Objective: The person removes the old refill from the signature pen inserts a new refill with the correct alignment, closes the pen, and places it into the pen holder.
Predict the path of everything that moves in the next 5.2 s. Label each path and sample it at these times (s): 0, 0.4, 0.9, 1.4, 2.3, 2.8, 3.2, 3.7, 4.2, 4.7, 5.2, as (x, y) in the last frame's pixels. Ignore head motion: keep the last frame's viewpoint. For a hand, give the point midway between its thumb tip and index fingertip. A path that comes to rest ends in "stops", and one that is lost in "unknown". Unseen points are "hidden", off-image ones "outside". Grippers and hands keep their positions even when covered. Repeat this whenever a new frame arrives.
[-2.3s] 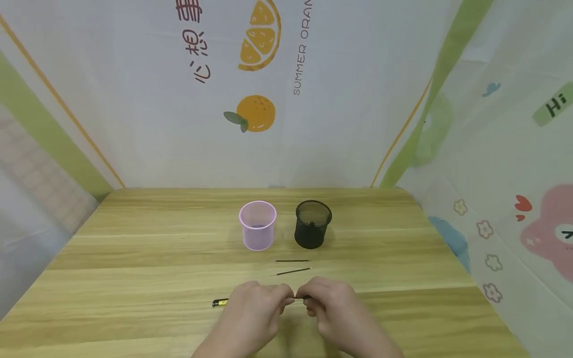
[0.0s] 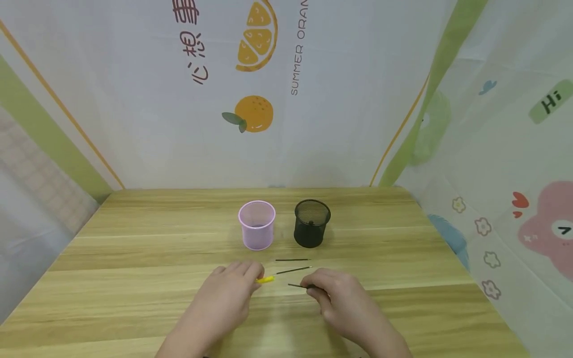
yellow pen barrel: (263, 280) (267, 285) (276, 290) (279, 292) (274, 288) (276, 289) (276, 289) (276, 288) (277, 290) (276, 285) (274, 285)
left hand: (255, 283) (260, 287) (269, 291) (273, 294) (266, 288) (267, 290) (268, 291) (268, 290) (271, 293) (272, 288) (271, 288)

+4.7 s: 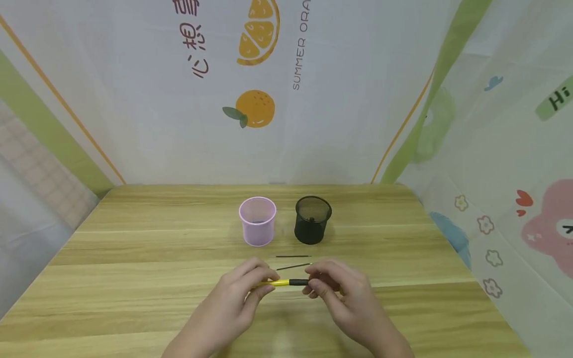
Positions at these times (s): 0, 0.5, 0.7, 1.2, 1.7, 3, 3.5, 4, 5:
yellow pen barrel: (277, 282) (276, 283) (276, 282) (276, 280) (274, 280) (268, 269) (265, 268) (267, 279) (266, 269)
black pen grip section: (301, 281) (302, 280) (301, 279) (301, 278) (300, 278) (308, 267) stops
left hand: (272, 286) (272, 285) (272, 285) (271, 284) (271, 283) (252, 270) stops
right hand: (304, 281) (306, 283) (307, 282) (306, 282) (307, 282) (313, 272) stops

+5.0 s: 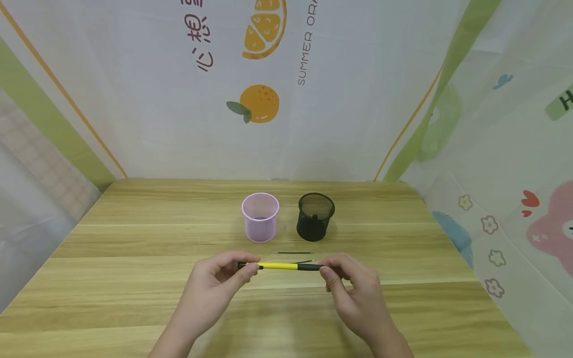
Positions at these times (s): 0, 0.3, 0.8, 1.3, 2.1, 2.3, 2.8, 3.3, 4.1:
yellow pen barrel: (269, 266) (270, 265) (271, 269) (272, 272) (266, 270) (265, 272) (267, 271) (270, 266) (322, 201)
black pen grip section: (311, 266) (311, 267) (310, 268) (308, 272) (305, 277) (303, 279) (307, 275) (308, 267) (345, 206)
right hand: (316, 272) (317, 272) (315, 271) (314, 274) (311, 279) (310, 282) (312, 280) (314, 270) (348, 210)

